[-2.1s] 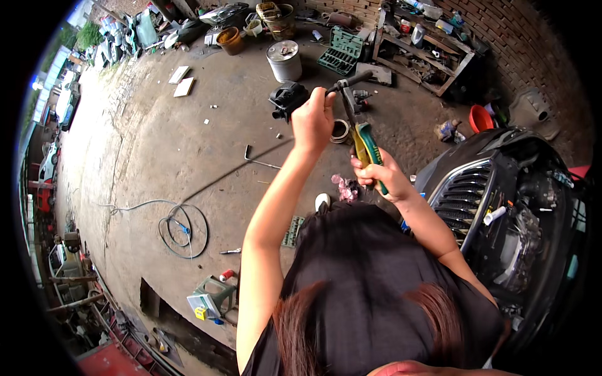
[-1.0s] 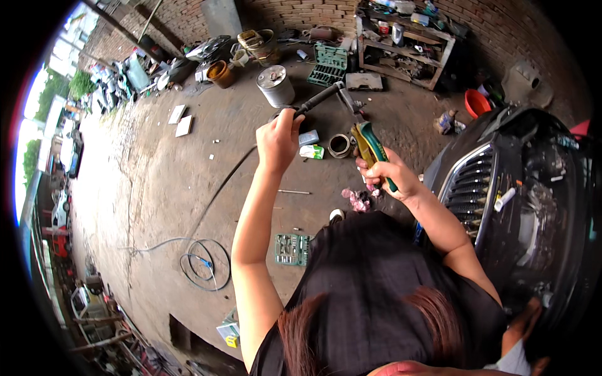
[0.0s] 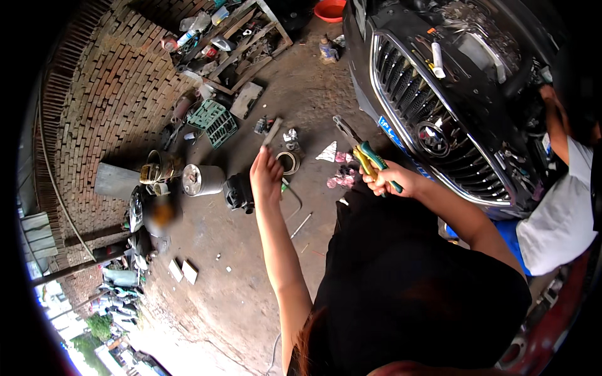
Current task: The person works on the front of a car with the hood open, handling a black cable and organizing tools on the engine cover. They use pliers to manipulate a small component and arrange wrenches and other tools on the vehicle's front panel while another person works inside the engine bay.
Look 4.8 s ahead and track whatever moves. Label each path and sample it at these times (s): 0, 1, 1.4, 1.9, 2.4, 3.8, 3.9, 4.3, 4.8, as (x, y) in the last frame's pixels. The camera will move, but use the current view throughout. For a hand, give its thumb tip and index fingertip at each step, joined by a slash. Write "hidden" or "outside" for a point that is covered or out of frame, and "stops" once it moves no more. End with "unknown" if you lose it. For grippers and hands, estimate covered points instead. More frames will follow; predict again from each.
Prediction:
yellow and green pliers: (363, 150) (469, 110) (475, 105) (478, 114) stops
long bent black pipe with rubber end: (298, 202) (385, 139) (381, 143) (399, 134) (441, 113) (403, 61) (396, 60) (359, 67) (306, 145)
left hand: (262, 148)/(270, 152) (376, 84)/(379, 90) (366, 91)/(371, 97) (399, 88)/(402, 91) (463, 82)/(461, 86) (432, 71)/(436, 64) (427, 70)/(430, 58) (419, 75)/(414, 74) (349, 85)/(357, 87)
right hand: (379, 184)/(363, 173) (473, 135)/(482, 123) (480, 132)/(488, 110) (485, 130)/(493, 101) (484, 137)/(499, 105) (459, 74)/(451, 89) (449, 72)/(446, 86) (434, 83)/(433, 93) (363, 103)/(381, 92)

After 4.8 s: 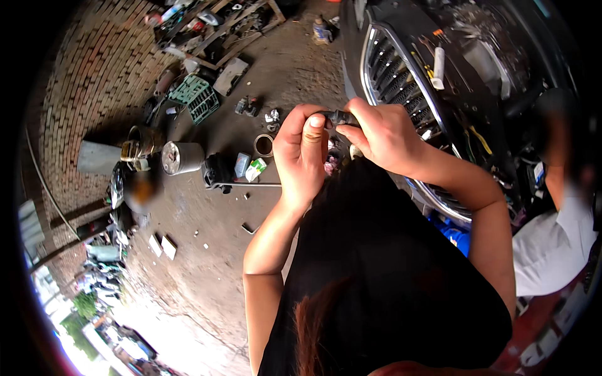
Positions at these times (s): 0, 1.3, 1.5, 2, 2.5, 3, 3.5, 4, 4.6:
long bent black pipe with rubber end: (263, 185) (303, 213) (305, 213) (323, 228) (333, 225) (317, 207) (284, 194) (279, 150) (259, 131)
left hand: (319, 116)/(330, 114) (303, 106)/(320, 122) (320, 112)/(334, 128) (334, 115)/(348, 135) (353, 112)/(364, 136) (337, 114)/(349, 131) (373, 148)/(374, 145) (373, 154)/(359, 148) (351, 172)/(333, 163)
right hand: (336, 132)/(360, 123) (351, 134)/(353, 107) (335, 158)/(343, 132) (369, 110)/(362, 110) (392, 38)/(373, 72) (393, 55)/(367, 76) (410, 83)/(389, 85) (403, 77)/(385, 85) (395, 96)/(376, 101)

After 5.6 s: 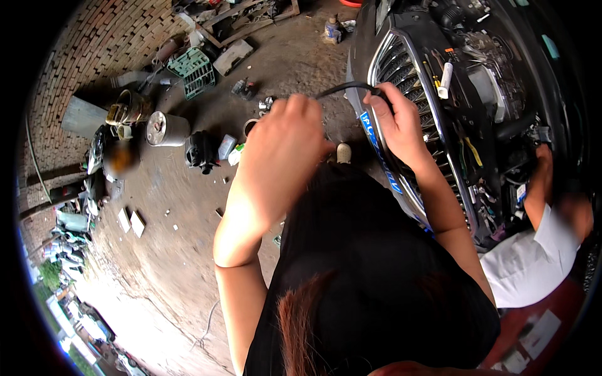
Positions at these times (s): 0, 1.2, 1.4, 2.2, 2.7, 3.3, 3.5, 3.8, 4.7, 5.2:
long bent black pipe with rubber end: (325, 92) (314, 52) (282, 75) (222, 38) (315, 77) (195, 80) (228, 61) (204, 117) (267, 91) (244, 187)
left hand: (331, 144)/(318, 118) (390, 165)/(373, 157) (307, 84)/(331, 75) (249, 58)/(291, 96) (329, 69)/(362, 141) (220, 59)/(248, 65) (242, 57)/(264, 68) (236, 90)/(247, 91) (295, 106)/(305, 114) (279, 165)/(283, 162)
right hand: (370, 101)/(375, 98) (399, 103)/(386, 106) (383, 106)/(370, 116) (323, 183)/(325, 179) (332, 217)/(336, 201) (307, 157)/(314, 158) (307, 166)/(321, 162) (317, 134)/(318, 119) (318, 143)/(317, 152) (324, 144)/(318, 139)

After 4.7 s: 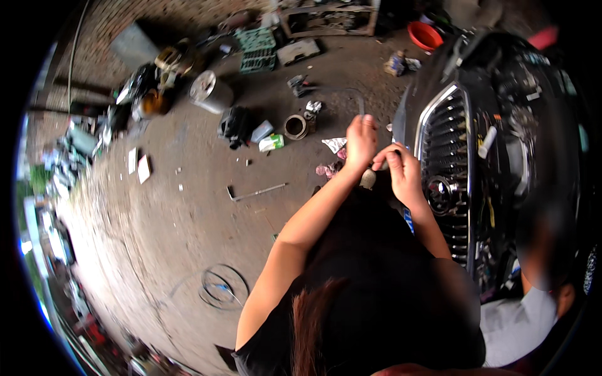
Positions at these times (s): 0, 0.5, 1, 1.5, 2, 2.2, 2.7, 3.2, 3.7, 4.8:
long bent black pipe with rubber end: (357, 92) (299, 164) (267, 199) stops
small hose fitting with clamp: hidden hidden hidden hidden (482, 243) (482, 243) (482, 243) (482, 243) (482, 243) (503, 241)
left hand: (368, 116)/(372, 127) (321, 164)/(325, 163) (269, 206)/(275, 212) (290, 233)/(291, 236) (282, 162)/(284, 163) (328, 142)/(329, 143) (462, 175)/(460, 176) (486, 180)/(495, 186) (482, 182)/(487, 185) (482, 179)/(487, 185)
right hand: (386, 153)/(380, 161) (379, 158)/(374, 152) (361, 165)/(357, 158) (383, 177)/(378, 177) (430, 210)/(429, 210) (454, 214)/(452, 215) (463, 211)/(461, 212) (465, 211)/(464, 212) (476, 234)/(480, 236) (503, 246)/(508, 243)

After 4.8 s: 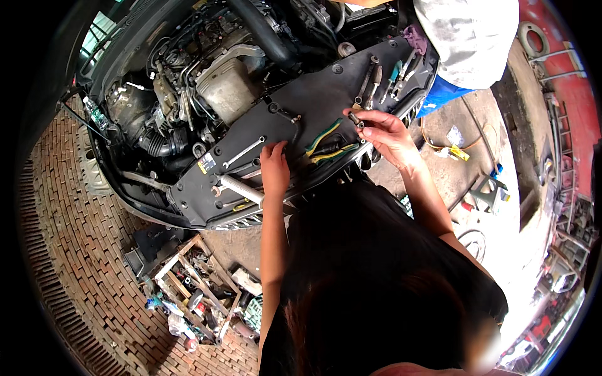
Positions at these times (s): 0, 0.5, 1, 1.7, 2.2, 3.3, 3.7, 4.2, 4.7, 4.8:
long bent black pipe with rubber end: (382, 263) (382, 263) (382, 263) (382, 263) (382, 263) (382, 263) (386, 263) (353, 265) (370, 267) (362, 267)
small hose fitting with clamp: (356, 119) (362, 112) (359, 106) stops
left hand: (283, 156)/(284, 143) (285, 168)/(279, 154) (314, 210)/(312, 201) (358, 264)/(359, 263) (390, 244)/(388, 242) (381, 231)/(382, 225) (381, 231)/(383, 230) (400, 241)/(400, 244) (364, 282)/(357, 284) (350, 284)/(342, 285)
right hand: (366, 132)/(357, 114) (369, 122)/(365, 113) (354, 133)/(351, 125) (342, 148)/(338, 145) (319, 242)/(313, 243) (378, 214)/(390, 224) (381, 215)/(394, 222) (376, 246)/(374, 247) (347, 262)/(349, 263) (344, 250)/(346, 255)

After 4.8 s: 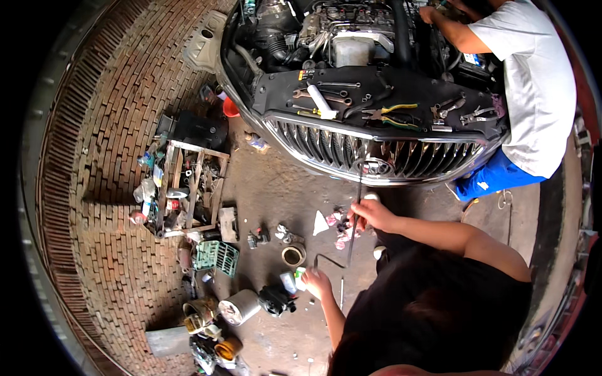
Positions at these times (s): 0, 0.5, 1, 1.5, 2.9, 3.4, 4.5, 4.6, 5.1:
long bent black pipe with rubber end: (351, 246) (327, 156) (257, 103) (286, 85) (318, 89) stops
white sealant tube: (320, 101) (320, 101) (320, 101) (320, 101) (320, 101) (320, 101) (271, 119) (276, 113) (291, 95)
left hand: (319, 270)/(312, 266) (275, 181)/(276, 177) (232, 126)/(237, 127) (258, 88)/(258, 88) (304, 88)/(306, 83) (304, 88)/(305, 84) (275, 107)/(278, 109) (279, 107)/(280, 107) (296, 104)/(287, 91)
right hand: (354, 206)/(350, 216) (398, 133)/(398, 132) (426, 127)/(427, 122) (351, 91)/(352, 85) (341, 106)/(345, 86) (325, 106)/(335, 99) (331, 110)/(339, 91) (328, 114)/(336, 90) (335, 110)/(337, 92)

